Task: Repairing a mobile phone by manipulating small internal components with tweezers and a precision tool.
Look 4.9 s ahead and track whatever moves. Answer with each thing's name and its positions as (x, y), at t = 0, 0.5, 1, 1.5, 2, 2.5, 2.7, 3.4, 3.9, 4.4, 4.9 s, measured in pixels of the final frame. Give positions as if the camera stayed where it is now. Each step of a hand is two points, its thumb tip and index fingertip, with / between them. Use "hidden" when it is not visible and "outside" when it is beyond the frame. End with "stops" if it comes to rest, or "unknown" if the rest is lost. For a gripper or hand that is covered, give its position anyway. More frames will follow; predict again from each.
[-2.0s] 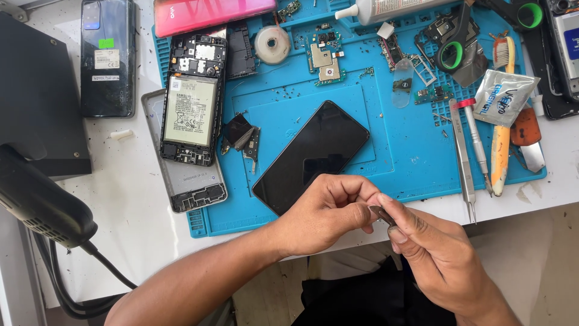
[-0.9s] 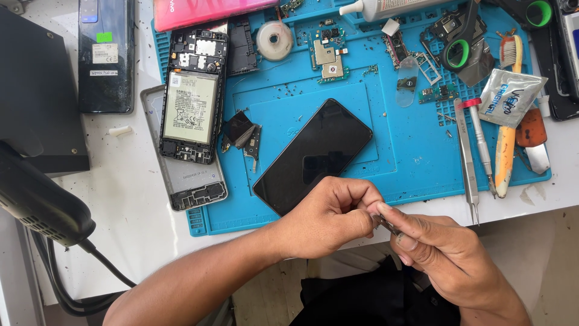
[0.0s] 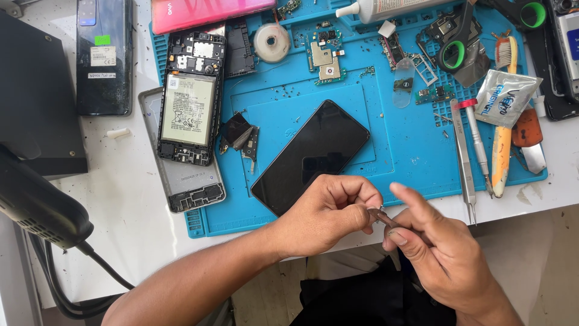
metal scalpel: (389, 222) (389, 220) (389, 221) (392, 226) (393, 226) (398, 227) (395, 231) (393, 226) (395, 230) stops
tiny thin phone component strip: (378, 209) (381, 206) (378, 206) (381, 216) stops
left hand: (371, 214)/(374, 219) (371, 211)/(375, 216) (372, 212)/(376, 216) (378, 214)/(376, 224) (381, 214)/(376, 224) (382, 213)/(373, 224) (380, 215)/(372, 226) (382, 214)/(373, 225) (381, 216)/(365, 228) (383, 214)/(371, 228) (378, 217)/(375, 228)
right hand: (397, 237)/(396, 187) (397, 236)/(391, 205) (399, 235)/(386, 202) (405, 239)/(388, 208) (403, 239)/(389, 209) (412, 239)/(389, 206) (409, 242)/(386, 204) (405, 241)/(390, 207) (404, 244)/(390, 210) (409, 241)/(394, 209) (413, 243)/(394, 205)

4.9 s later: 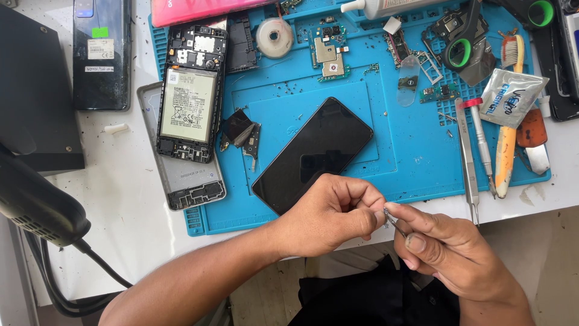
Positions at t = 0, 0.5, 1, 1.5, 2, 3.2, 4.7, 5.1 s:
metal scalpel: (400, 231) (398, 227) (396, 226) (395, 229) (389, 231) (393, 234) (387, 234) (387, 233)
left hand: (381, 217)/(378, 227) (387, 214)/(362, 227) (377, 212)/(380, 219) (374, 209)/(381, 213) (366, 213)/(376, 216) (372, 211)/(377, 220) (369, 210)/(373, 219) (367, 211)/(373, 219)
right hand: (415, 243)/(396, 204) (409, 242)/(394, 206) (405, 243)/(391, 207) (403, 244)/(391, 208) (396, 246)/(386, 211) (405, 246)/(389, 204) (393, 245)/(387, 217) (394, 244)/(388, 214)

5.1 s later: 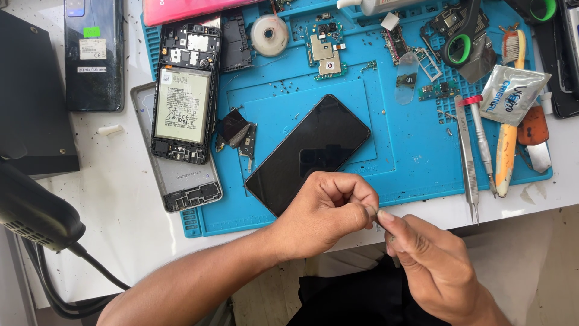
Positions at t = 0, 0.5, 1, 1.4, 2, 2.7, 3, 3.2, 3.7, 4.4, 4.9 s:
metal scalpel: (387, 234) (394, 235) (395, 234) (391, 237) (390, 236) (390, 235) (389, 235) (389, 236) (409, 232) (408, 222) (412, 217)
left hand: (367, 212)/(372, 219) (375, 212)/(378, 221) (381, 211)/(379, 221) (372, 214)/(375, 222) (370, 215)/(375, 222) (374, 213)/(371, 222) (371, 214)/(371, 223) (369, 214)/(367, 223) (375, 214)/(371, 222) stops
right hand: (395, 244)/(387, 214) (405, 251)/(390, 211) (403, 249)/(389, 213) (400, 254)/(389, 215) (400, 250)/(386, 213) (398, 251)/(389, 217) (394, 249)/(390, 216) (395, 250)/(391, 218) (415, 247)/(407, 202) (396, 232)/(387, 228) (403, 229)/(393, 233)

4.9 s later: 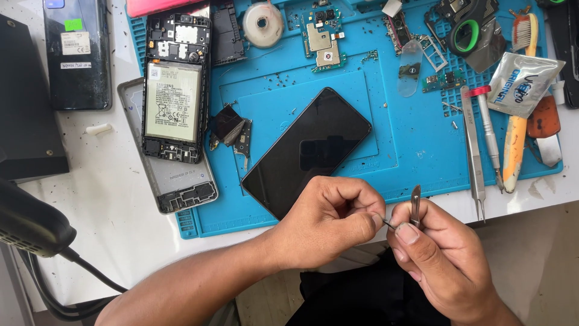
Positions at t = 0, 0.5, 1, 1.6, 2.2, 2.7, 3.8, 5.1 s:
metal scalpel: (415, 216) (419, 216) (430, 230) (433, 228) (405, 232) (405, 233) (410, 236) (404, 231)
tiny thin phone component strip: (388, 224) (389, 221) (399, 221) (399, 218) (399, 216) (400, 217) (403, 223) (399, 218)
left hand: (379, 218)/(376, 228) (379, 218)/(377, 225) (391, 215)/(387, 227) (387, 214)/(390, 223) (388, 214)/(388, 221) (389, 216)/(392, 220) (393, 219)/(389, 237) (392, 217)/(387, 232)
right hand: (406, 228)/(395, 232) (405, 227)/(397, 231) (414, 229)/(419, 216) (420, 232)/(416, 209) (417, 249)/(404, 202) (418, 248)/(406, 206) (422, 251)/(402, 211) (414, 246)/(397, 209)

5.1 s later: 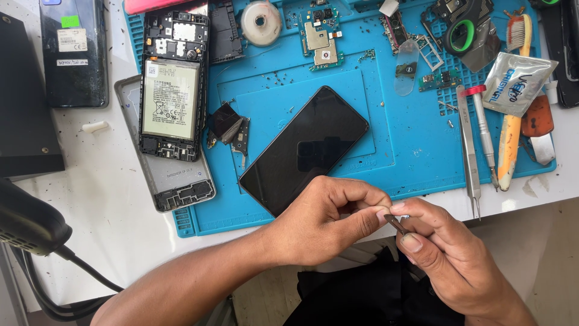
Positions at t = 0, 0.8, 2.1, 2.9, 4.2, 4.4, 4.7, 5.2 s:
metal scalpel: (400, 228) (396, 225) (393, 220) (392, 218) (389, 216) (389, 216) (390, 218) (392, 221)
tiny thin phone component strip: (394, 215) (393, 209) (391, 202) (396, 204) (387, 204) stops
left hand: (388, 213)/(383, 229) (388, 211)/(392, 221) (384, 206)/(393, 212) (384, 205)/(391, 214) (380, 203)/(383, 215) (380, 204)/(382, 217) (380, 202)/(380, 215) (381, 204)/(382, 212)
right hand: (410, 243)/(393, 207) (402, 240)/(391, 204) (397, 233)/(388, 198) (400, 234)/(397, 205) (396, 231)/(397, 206) (395, 230)/(399, 206) (398, 233)/(397, 207) (403, 238)/(399, 206)

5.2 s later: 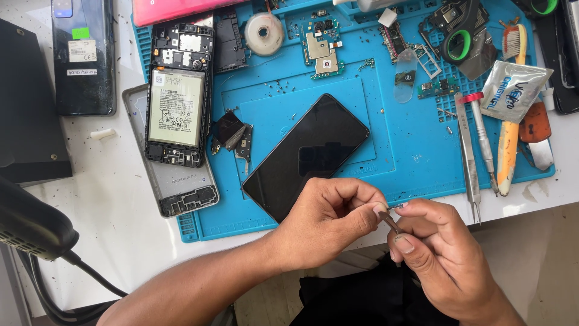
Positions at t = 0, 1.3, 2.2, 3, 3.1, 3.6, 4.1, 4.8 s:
metal scalpel: (394, 226) (409, 241) (411, 228) outside outside outside (578, 132) (471, 214)
tiny thin phone component strip: (391, 208) (398, 225) (401, 215) (376, 198) stops
left hand: (382, 209)/(383, 217) (389, 222)/(385, 241) (390, 222)/(397, 227) (374, 203)/(359, 218) (375, 202)/(363, 214) (397, 211)/(383, 215) (360, 263)/(354, 268) (398, 302)/(415, 284)
right hand: (404, 243)/(401, 211) (423, 256)/(402, 213) (421, 247)/(407, 199) outside outside outside (578, 153)/(563, 137) (485, 235)/(475, 209)

